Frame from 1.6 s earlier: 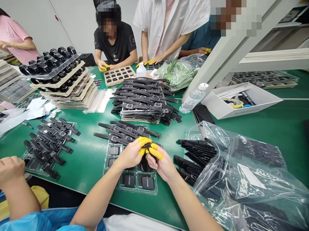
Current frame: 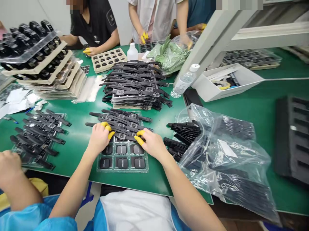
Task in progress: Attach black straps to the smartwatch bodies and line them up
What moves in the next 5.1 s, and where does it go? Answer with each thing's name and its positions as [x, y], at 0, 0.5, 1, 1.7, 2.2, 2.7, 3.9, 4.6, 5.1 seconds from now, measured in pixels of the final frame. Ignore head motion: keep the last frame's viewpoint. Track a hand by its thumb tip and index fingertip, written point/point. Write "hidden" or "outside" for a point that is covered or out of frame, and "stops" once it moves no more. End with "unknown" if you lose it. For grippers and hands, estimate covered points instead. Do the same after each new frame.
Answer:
square black smartwatch body: hidden hidden [110, 132] [139, 131] [141, 132] [139, 133] [140, 129] [140, 132] [140, 132]
pair of black watch straps: hidden hidden [166, 138] [146, 141] [148, 141] [147, 141] [142, 143] stops
left hand: [113, 133]/[111, 133] [107, 143]/[107, 144] [113, 133]/[113, 132] [134, 133]/[145, 126] [138, 135]/[145, 128] [138, 136]/[144, 129] [138, 131]/[143, 123] [137, 133]/[146, 127] [136, 134]/[146, 126]
right hand: [138, 136]/[138, 136] [171, 140]/[169, 140] [165, 122]/[163, 126] [141, 133]/[142, 137] [143, 130]/[144, 136] [142, 130]/[142, 137] [143, 131]/[144, 135] [142, 133]/[143, 136] [141, 134]/[143, 138]

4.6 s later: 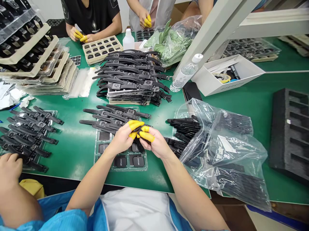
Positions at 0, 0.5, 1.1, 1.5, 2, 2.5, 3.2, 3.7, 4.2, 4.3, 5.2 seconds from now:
square black smartwatch body: [137, 130] [137, 130] [137, 129] [139, 130] [139, 132] [116, 132] [103, 134] stops
square black smartwatch body: [137, 148] [137, 148] [137, 148] [137, 148] [137, 148] [137, 148] [137, 148] [137, 148] [138, 147] [140, 142] [137, 129]
pair of black watch straps: [140, 144] [140, 142] [139, 143] [139, 141] [140, 145] [128, 135] [114, 139] [90, 132] stops
pair of black watch straps: hidden hidden hidden hidden hidden hidden hidden hidden [179, 124] [168, 135] [145, 138]
left hand: [134, 131]/[144, 124] [133, 132]/[144, 124] [132, 132]/[143, 124] [135, 133]/[146, 123] [137, 134]/[145, 126] [106, 131]/[111, 130] [104, 139]/[104, 138] [135, 157]/[132, 152] [137, 150]/[135, 150] [138, 144]/[135, 144] [133, 131]/[143, 122]
right hand: [139, 131]/[141, 135] [139, 132]/[140, 136] [139, 132]/[142, 135] [141, 128]/[143, 132] [140, 129]/[142, 133] [134, 137]/[132, 138] [150, 136]/[149, 130] [168, 136]/[167, 135] [176, 116]/[175, 120] [169, 118]/[162, 124] [140, 130]/[141, 135]

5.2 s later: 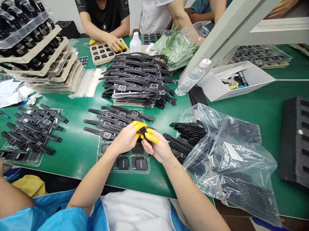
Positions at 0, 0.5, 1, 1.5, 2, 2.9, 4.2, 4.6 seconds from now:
square black smartwatch body: [142, 131] [143, 133] [132, 128] [141, 131] [144, 131] [145, 135] [139, 149] [139, 149]
pair of black watch straps: [150, 141] [151, 142] [146, 141] [146, 144] [142, 144] [145, 145] [151, 153] [151, 153]
left hand: [137, 133]/[148, 125] [140, 135]/[147, 129] [132, 125]/[131, 121] [136, 135]/[148, 126] [138, 134]/[148, 126] [141, 137]/[149, 127] [126, 144]/[128, 142] [120, 156]/[121, 151]
right hand: [144, 133]/[145, 137] [145, 133]/[146, 138] [143, 134]/[142, 143] [141, 136]/[142, 139] [147, 133]/[148, 137] [144, 133]/[147, 138] [157, 145]/[160, 145] [168, 137]/[168, 136]

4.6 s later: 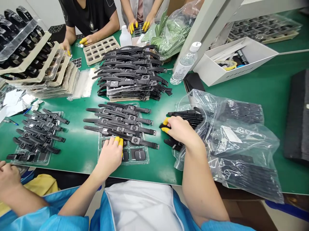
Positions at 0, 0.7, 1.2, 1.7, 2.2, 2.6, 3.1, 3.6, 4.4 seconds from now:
square black smartwatch body: hidden [134, 123] [134, 123] [136, 125] [139, 125] [138, 127] [109, 114] [133, 125] [137, 126]
pair of black watch straps: [166, 127] [143, 135] [144, 133] [143, 134] [146, 135] [146, 136] [127, 126] [142, 134] [141, 135]
left hand: [120, 149]/[121, 145] [133, 124]/[138, 117] [132, 124]/[139, 117] [132, 127]/[142, 118] [134, 128]/[141, 119] [134, 128]/[140, 122] [116, 113]/[115, 113] [134, 126]/[138, 122] [131, 128]/[141, 118]
right hand: [165, 127]/[165, 126] [137, 125]/[138, 129] [138, 124]/[140, 128] [137, 126]/[139, 130] [139, 124]/[141, 128] [137, 125]/[140, 130] [132, 132]/[135, 136] [137, 126]/[137, 129] [137, 126]/[139, 129]

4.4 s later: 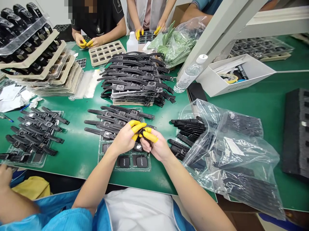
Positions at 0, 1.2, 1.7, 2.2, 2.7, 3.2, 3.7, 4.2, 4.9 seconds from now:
square black smartwatch body: [141, 132] [138, 126] [142, 129] [142, 133] [123, 141] [123, 148] stops
square black smartwatch body: [105, 148] [105, 148] [105, 148] [105, 148] [105, 148] [105, 148] [105, 148] [105, 148] [141, 128]
pair of black watch straps: [145, 141] [143, 145] [142, 144] [142, 147] [133, 145] [135, 153] stops
pair of black watch straps: hidden hidden hidden hidden hidden hidden [175, 140] [151, 124] [146, 139]
left hand: [136, 133]/[146, 124] [135, 127]/[138, 119] [137, 132]/[147, 124] [139, 134]/[147, 127] [111, 135]/[116, 133] [111, 143]/[110, 144] [104, 151]/[106, 150] [140, 128]/[140, 128] [137, 132]/[144, 124]
right hand: [143, 132]/[143, 135] [141, 132]/[142, 134] [143, 131]/[145, 134] [142, 131]/[144, 135] [138, 141]/[139, 145] [145, 145]/[145, 142] [175, 139]/[172, 139] [164, 135]/[163, 130] [143, 133]/[141, 136]

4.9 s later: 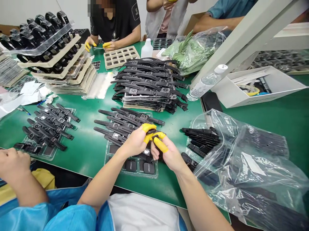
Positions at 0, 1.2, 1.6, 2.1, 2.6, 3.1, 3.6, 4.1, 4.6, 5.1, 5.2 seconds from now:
square black smartwatch body: [151, 132] [154, 138] [154, 137] [130, 120] [153, 135] [154, 134] [156, 136] [158, 136] [116, 147] [113, 147] [113, 147]
pair of black watch straps: [157, 144] [162, 150] [161, 149] [144, 134] [155, 148] [151, 147] [153, 150] [157, 148] [127, 152] [125, 153] [125, 153]
left hand: [147, 136]/[155, 128] [150, 140]/[157, 135] [150, 139]/[158, 134] [136, 121]/[134, 119] [147, 138]/[161, 129] [150, 136]/[162, 129] [153, 139]/[162, 130] [153, 141]/[164, 128] [109, 142]/[116, 142] [106, 143]/[106, 144] [105, 141]/[104, 141]
right hand: [155, 138]/[152, 141] [157, 135]/[156, 143] [157, 135]/[155, 142] [153, 139]/[154, 148] [153, 139]/[152, 143] [156, 137]/[158, 141] [158, 136]/[160, 141] [162, 139]/[161, 140] [173, 132]/[178, 124] [194, 133]/[194, 129] [197, 132]/[196, 128]

